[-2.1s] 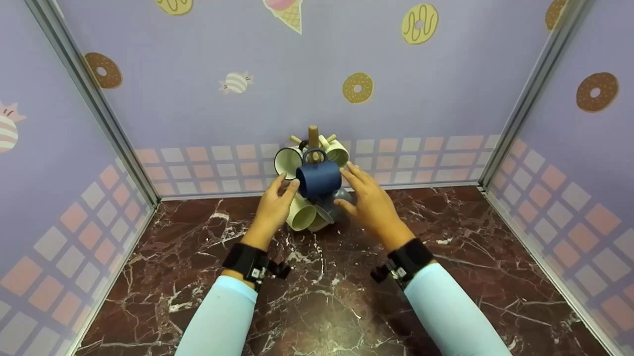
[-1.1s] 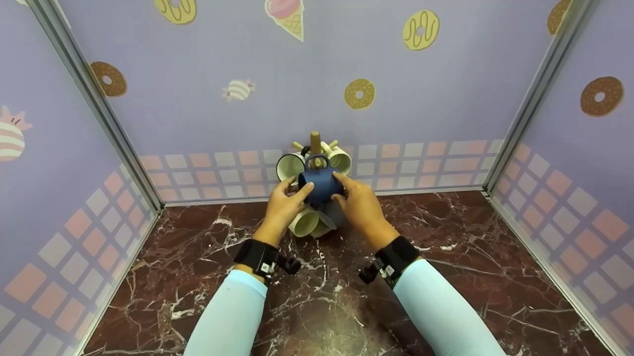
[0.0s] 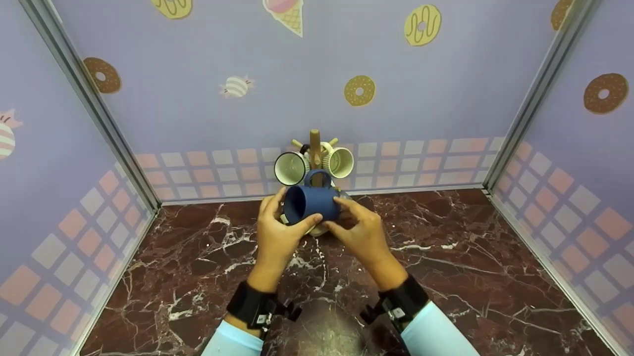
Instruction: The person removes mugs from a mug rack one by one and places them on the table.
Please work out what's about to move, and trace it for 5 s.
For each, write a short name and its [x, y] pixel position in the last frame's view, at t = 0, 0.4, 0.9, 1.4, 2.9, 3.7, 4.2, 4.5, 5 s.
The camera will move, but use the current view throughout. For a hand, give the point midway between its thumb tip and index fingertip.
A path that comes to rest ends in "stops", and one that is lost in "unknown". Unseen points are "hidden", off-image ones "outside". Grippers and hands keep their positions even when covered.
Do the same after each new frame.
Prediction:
dark blue mug: [311, 203] [306, 212] [304, 224] [317, 246] [356, 223] [445, 205] [458, 211] [459, 210] [460, 206]
left hand: [301, 198] [299, 205] [305, 220] [317, 243] [326, 225] [378, 273] [382, 280] stops
right hand: [325, 207] [324, 219] [333, 222] [340, 219] [375, 217] [456, 205] [466, 213] stops

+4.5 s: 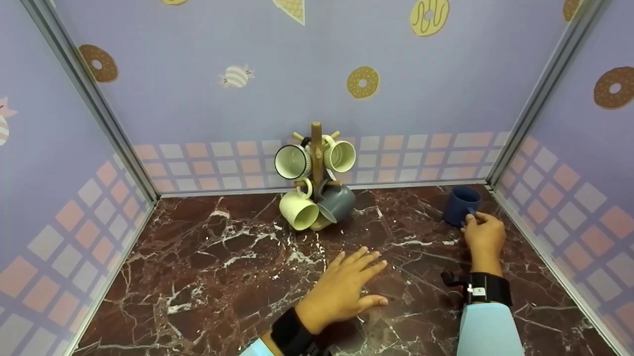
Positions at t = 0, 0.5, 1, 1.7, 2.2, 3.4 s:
left hand: [384, 276] [382, 276] [381, 276] [352, 246] [330, 225] [278, 194]
right hand: [469, 210] [467, 209] [468, 207] [452, 186] [437, 177] [346, 138]

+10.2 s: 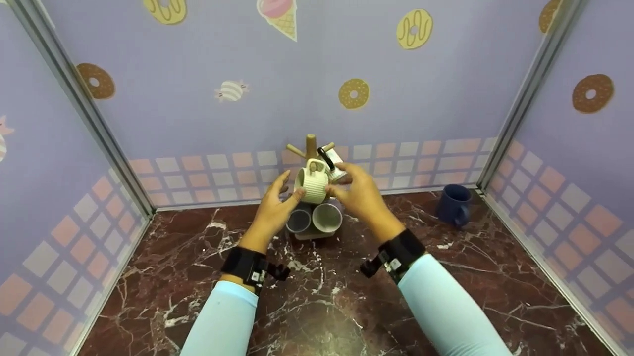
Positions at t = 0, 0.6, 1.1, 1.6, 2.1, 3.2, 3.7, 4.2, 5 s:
cream ribbed mug: [312, 184] [311, 184] [308, 184] [302, 195] [295, 210] [298, 228] [305, 238] [304, 240] [334, 214]
left hand: [294, 175] [297, 175] [297, 180] [292, 193] [293, 206] [301, 225] [307, 237] [306, 238] [312, 222]
right hand: [328, 172] [318, 183] [317, 183] [313, 199] [308, 215] [332, 208] [326, 222] [325, 229] [356, 209]

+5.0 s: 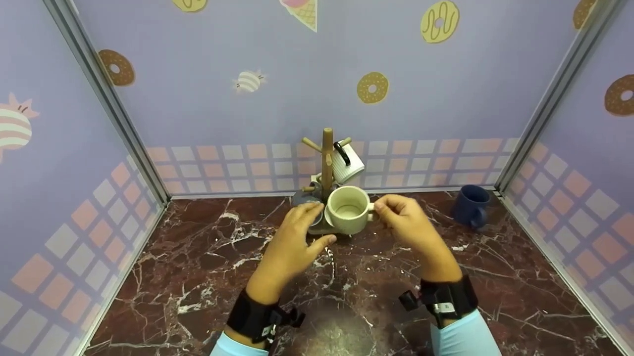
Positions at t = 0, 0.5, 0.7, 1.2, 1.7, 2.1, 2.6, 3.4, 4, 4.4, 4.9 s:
cream ribbed mug: [349, 210] [388, 194] [403, 195] [430, 204] [437, 210] stops
left hand: [326, 216] [355, 235] [365, 246] [377, 255] unknown
right hand: [371, 206] [405, 194] [414, 195] [434, 207] [438, 214] [440, 215] [446, 211] [431, 190] [402, 183] [382, 187] [376, 190]

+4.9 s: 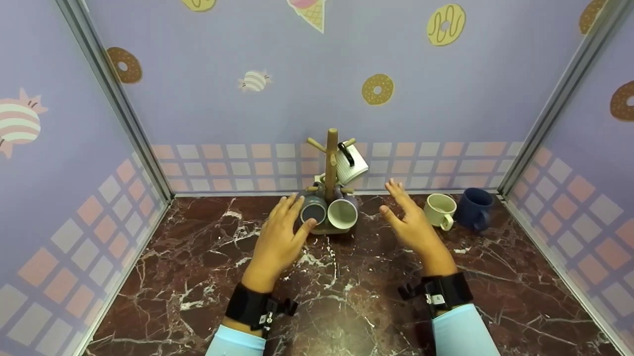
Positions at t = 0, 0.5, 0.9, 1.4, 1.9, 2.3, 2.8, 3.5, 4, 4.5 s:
left hand: [306, 204] [301, 203] [293, 201] [289, 199] [290, 199] [292, 201] [289, 200] stops
right hand: [379, 191] [377, 194] [374, 193] [364, 164] [343, 136] [325, 131] [323, 126] [324, 131] [325, 134] [322, 137]

